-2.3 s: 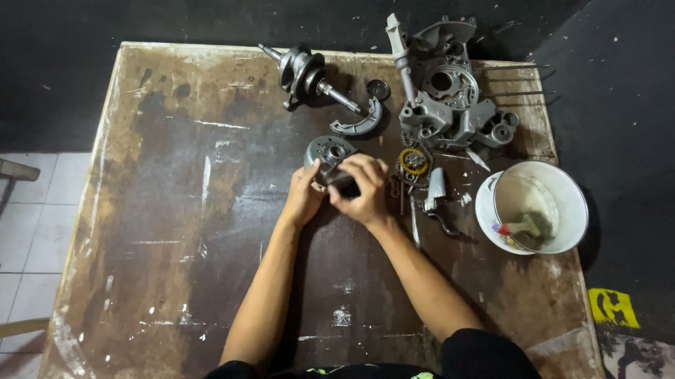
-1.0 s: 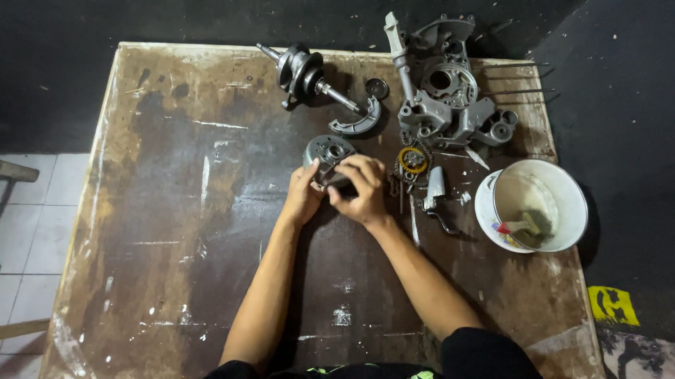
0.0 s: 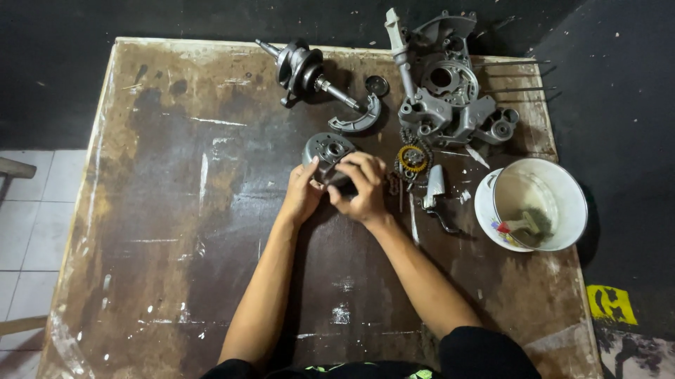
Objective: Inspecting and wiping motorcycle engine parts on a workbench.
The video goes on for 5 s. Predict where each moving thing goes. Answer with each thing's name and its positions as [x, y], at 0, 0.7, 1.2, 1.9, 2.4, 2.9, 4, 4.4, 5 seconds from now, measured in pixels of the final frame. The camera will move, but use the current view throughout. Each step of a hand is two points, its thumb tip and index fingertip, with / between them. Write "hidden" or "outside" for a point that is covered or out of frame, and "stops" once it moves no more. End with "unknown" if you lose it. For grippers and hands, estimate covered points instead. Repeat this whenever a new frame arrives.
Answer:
dark piece of sandpaper: [335, 176] [339, 173] [344, 172] [337, 173] [348, 170] [334, 177] [336, 176] [348, 169] [341, 173]

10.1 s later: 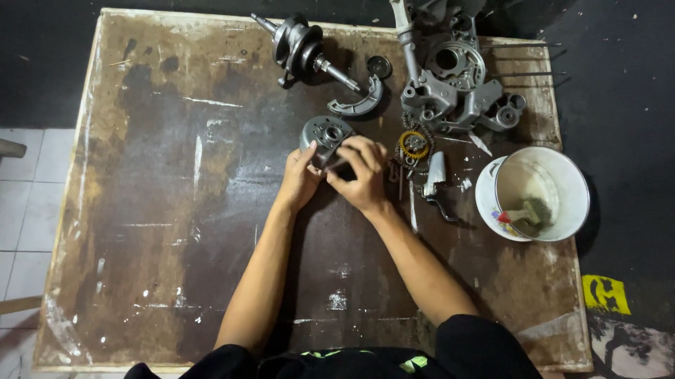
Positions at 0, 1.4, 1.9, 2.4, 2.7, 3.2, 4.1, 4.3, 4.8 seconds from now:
dark piece of sandpaper: [334, 160] [346, 155] [332, 165] [345, 157] [347, 157] [336, 161] [333, 164] [350, 158] [336, 165]

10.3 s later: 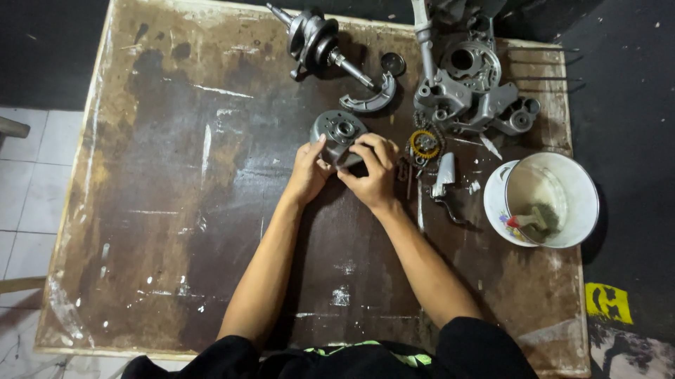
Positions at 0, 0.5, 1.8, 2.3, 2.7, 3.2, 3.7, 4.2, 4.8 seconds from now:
dark piece of sandpaper: [350, 158] [355, 153] [355, 148] [340, 159] [360, 144] [341, 151] [357, 150] [357, 145] [353, 149]
right hand: [338, 163]/[353, 147] [341, 162]/[356, 142] [341, 159]/[355, 140] [341, 170]/[346, 151] [351, 152]/[357, 139] [343, 159]/[350, 144] [354, 154]/[354, 141] stops

